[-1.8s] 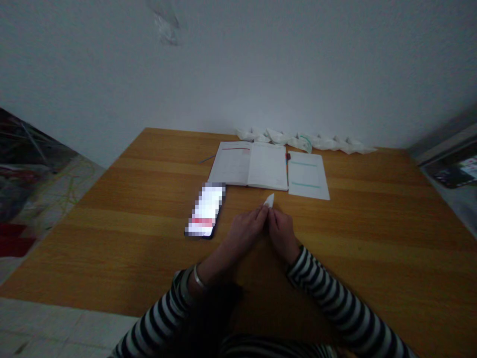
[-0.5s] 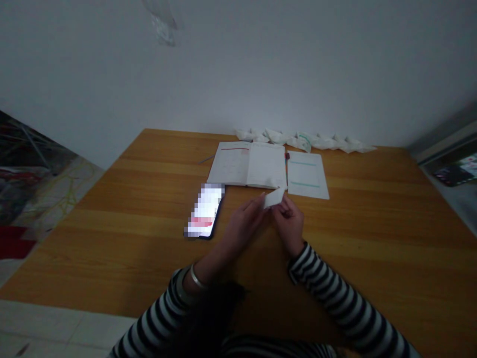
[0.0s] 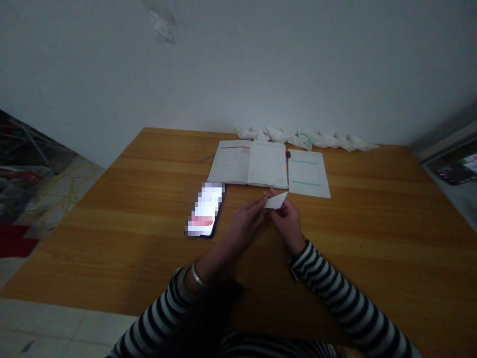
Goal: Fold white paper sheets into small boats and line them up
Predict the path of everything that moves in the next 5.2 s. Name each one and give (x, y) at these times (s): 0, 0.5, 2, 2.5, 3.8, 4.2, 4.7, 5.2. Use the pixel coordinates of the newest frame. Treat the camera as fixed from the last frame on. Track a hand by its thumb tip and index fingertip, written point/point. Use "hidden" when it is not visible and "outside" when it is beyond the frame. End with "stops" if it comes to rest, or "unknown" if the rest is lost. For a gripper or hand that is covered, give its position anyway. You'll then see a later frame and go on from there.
white folded paper boat: (275, 201) (279, 202) (269, 199) (269, 202) (263, 202) (260, 201) (257, 206) (255, 192)
left hand: (263, 213)/(270, 200) (266, 215)/(272, 195) (255, 205)/(257, 203) (255, 203)/(258, 202) (257, 206)/(261, 201) (254, 206)/(257, 199) (252, 206)/(255, 203) (241, 186)/(243, 185)
right hand: (266, 208)/(269, 192) (267, 208)/(270, 224) (277, 202)/(277, 188) (280, 198)/(272, 198) (275, 199)/(266, 195) (275, 198)/(266, 198) (277, 207)/(272, 207) (274, 197)/(270, 200)

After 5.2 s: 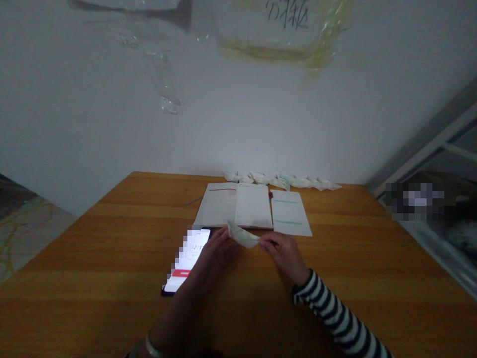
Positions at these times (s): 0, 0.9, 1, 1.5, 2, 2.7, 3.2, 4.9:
white folded paper boat: (243, 236) (275, 175) (275, 176) (273, 179) stops
white paper sheet with green lines: (290, 213) (290, 213) (290, 213) (290, 213) (288, 210) (289, 210) (300, 216) (257, 237)
left hand: (229, 231)/(232, 229) (236, 241)/(233, 234) (236, 241)/(234, 235) (238, 243)/(235, 235) (239, 245)/(237, 237) (250, 257)/(249, 248) (249, 255)/(240, 233) (252, 255)/(250, 252)
right hand: (262, 241)/(258, 244) (287, 175)/(285, 176) (288, 176)/(285, 177) (285, 180)/(283, 182) (284, 215)/(282, 207) (287, 232)/(277, 226) (294, 233)/(287, 226) unknown

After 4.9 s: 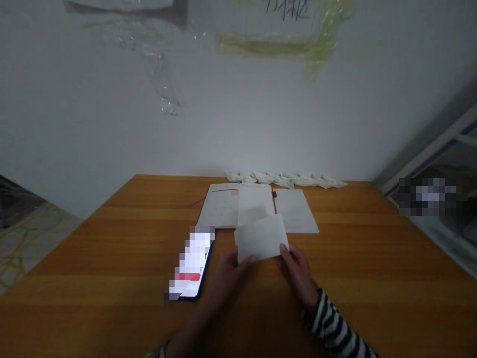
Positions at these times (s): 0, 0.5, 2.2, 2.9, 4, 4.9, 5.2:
white paper sheet with green lines: (262, 238) (254, 240) (253, 250) (255, 251) (260, 258) (259, 254) (259, 254)
left hand: (257, 257)/(255, 254) (244, 242)/(246, 244) (241, 239)/(243, 247) (245, 243)/(244, 242) (248, 246)/(247, 246) stops

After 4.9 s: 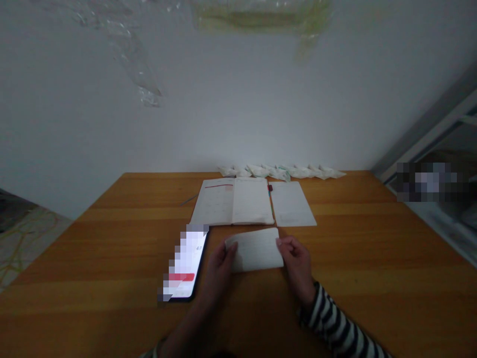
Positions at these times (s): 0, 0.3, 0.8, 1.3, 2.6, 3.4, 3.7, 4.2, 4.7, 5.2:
white paper sheet with green lines: (255, 250) (255, 250) (256, 250) (257, 251) (259, 249) (259, 242) (259, 243) (253, 236) stops
left hand: (239, 243)/(239, 244) (239, 243)/(240, 244) (238, 243)/(240, 246) (237, 242)/(237, 233) (248, 249)/(228, 226) (247, 251)/(249, 241) (249, 253)/(252, 242) (244, 247)/(245, 236) stops
right hand: (278, 241)/(280, 250) (279, 240)/(282, 252) (278, 241)/(282, 251) (278, 240)/(285, 233) (281, 238)/(282, 231) (267, 249)/(268, 232) (258, 254)/(258, 248) (264, 248)/(265, 257) (282, 237)/(281, 239) (264, 245)/(258, 265)

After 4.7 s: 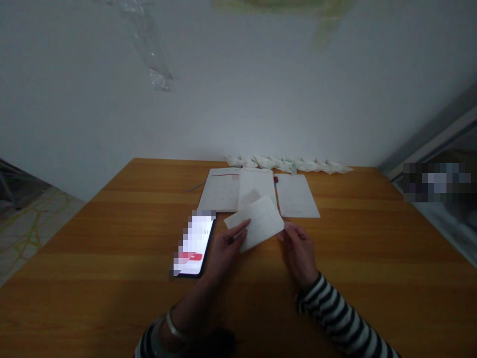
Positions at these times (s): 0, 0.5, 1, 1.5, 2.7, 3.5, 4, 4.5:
white paper sheet with green lines: (256, 223) (257, 222) (263, 223) (262, 224) (263, 215) (256, 215) (272, 224) (262, 217)
right hand: (286, 226)/(285, 227) (269, 232)/(262, 250) (252, 246)/(249, 253) (253, 245)/(248, 260) (282, 226)/(279, 248) (271, 230)/(270, 251) (256, 239)/(253, 254) (275, 230)/(271, 252)

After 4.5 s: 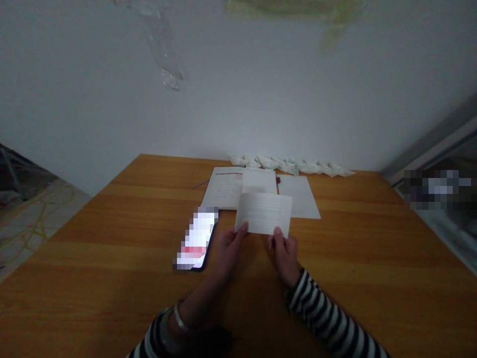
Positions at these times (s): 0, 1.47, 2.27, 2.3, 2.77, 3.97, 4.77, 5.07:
white paper sheet with green lines: (264, 215) (249, 212) (265, 225) (265, 225) (263, 218) (258, 224) stops
left hand: (249, 225)/(256, 232) (243, 222)/(249, 225) unknown
right hand: (276, 228)/(271, 249) (262, 235)/(257, 247) (272, 237)/(271, 229) (272, 237)/(271, 228) (274, 231)/(271, 227) (267, 232)/(266, 238) (267, 232)/(263, 233) (275, 223)/(274, 224)

